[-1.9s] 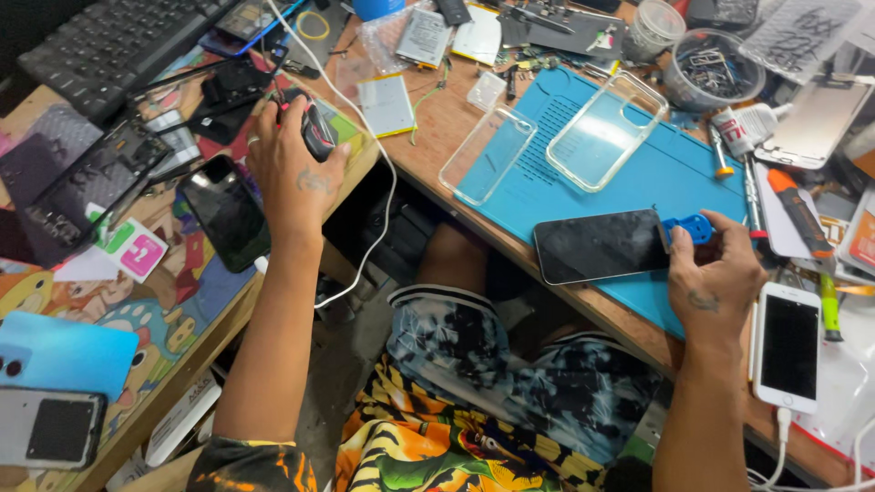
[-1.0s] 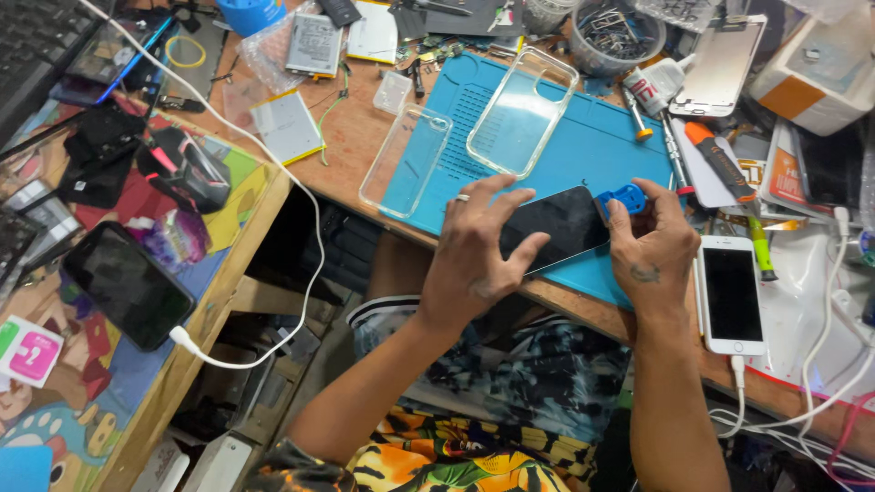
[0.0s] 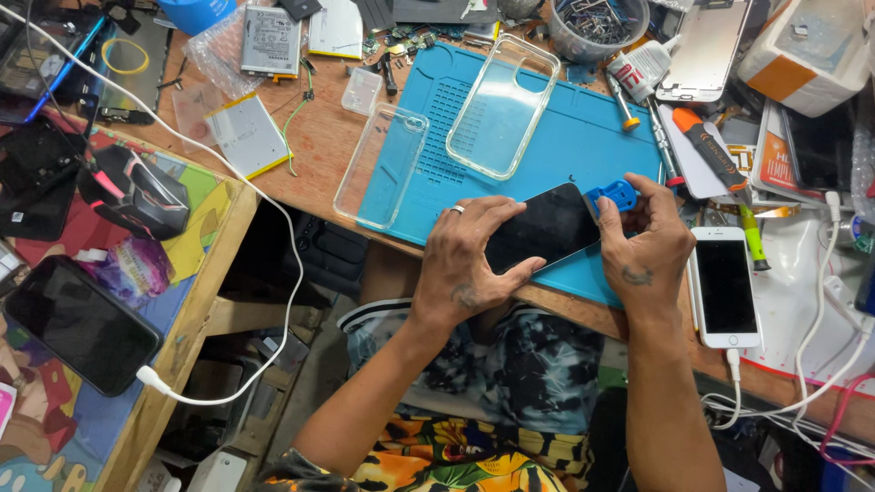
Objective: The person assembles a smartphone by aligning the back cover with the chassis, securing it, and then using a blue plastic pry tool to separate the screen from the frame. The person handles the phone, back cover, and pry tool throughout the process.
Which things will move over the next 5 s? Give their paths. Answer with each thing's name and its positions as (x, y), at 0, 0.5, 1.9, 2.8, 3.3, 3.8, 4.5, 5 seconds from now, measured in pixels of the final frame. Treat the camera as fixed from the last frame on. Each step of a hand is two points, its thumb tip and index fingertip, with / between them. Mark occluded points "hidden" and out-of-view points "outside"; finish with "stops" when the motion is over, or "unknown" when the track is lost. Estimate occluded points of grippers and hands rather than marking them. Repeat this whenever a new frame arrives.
left hand: (539, 266)/(520, 208) (539, 264)/(520, 208) (540, 265)/(522, 210) (539, 280)/(522, 214) (540, 280)/(523, 215) (534, 294)/(515, 210) stops

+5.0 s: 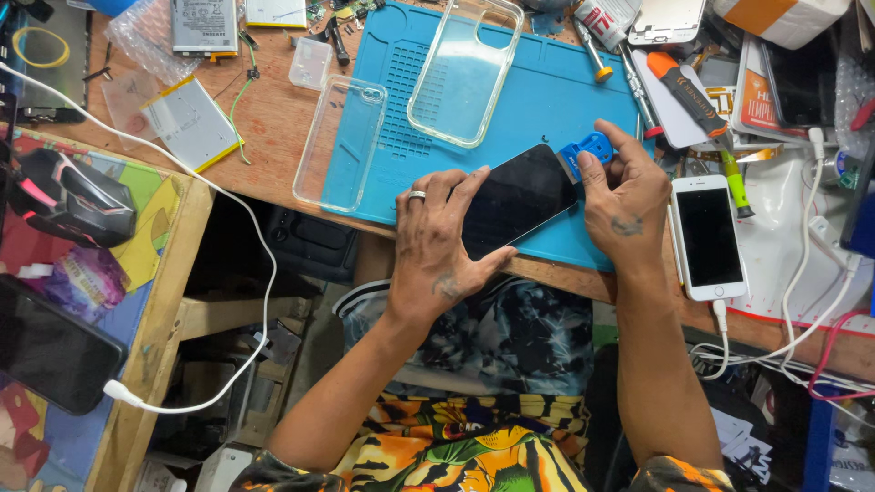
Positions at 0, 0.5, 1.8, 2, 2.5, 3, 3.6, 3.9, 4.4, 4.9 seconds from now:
left hand: (513, 257)/(482, 170) (514, 257)/(480, 168) (519, 256)/(479, 171) (522, 254)/(480, 169) (524, 250)/(480, 170) (532, 239)/(492, 163) (535, 238)/(495, 157) (537, 237)/(500, 159) stops
right hand: (581, 155)/(601, 125) (580, 154)/(601, 124) (579, 157)/(600, 123) (580, 155)/(599, 123) (578, 155)/(595, 126) (577, 157)/(597, 128) (577, 156)/(597, 127) (574, 157)/(595, 128) (567, 161)/(586, 127) (564, 164)/(580, 125)

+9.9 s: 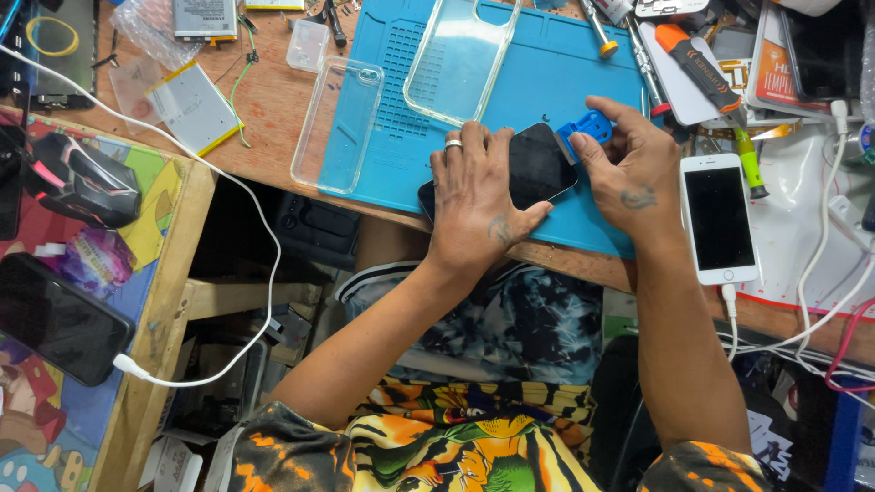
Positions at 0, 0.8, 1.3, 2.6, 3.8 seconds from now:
left hand: (547, 211)/(505, 133) (549, 211)/(508, 137) (549, 211)/(506, 135) (544, 210)/(505, 135) (499, 220)/(484, 143)
right hand: (574, 138)/(593, 101) (570, 142)/(589, 99) (571, 143)/(593, 95) (551, 154)/(579, 109) (580, 145)/(603, 105)

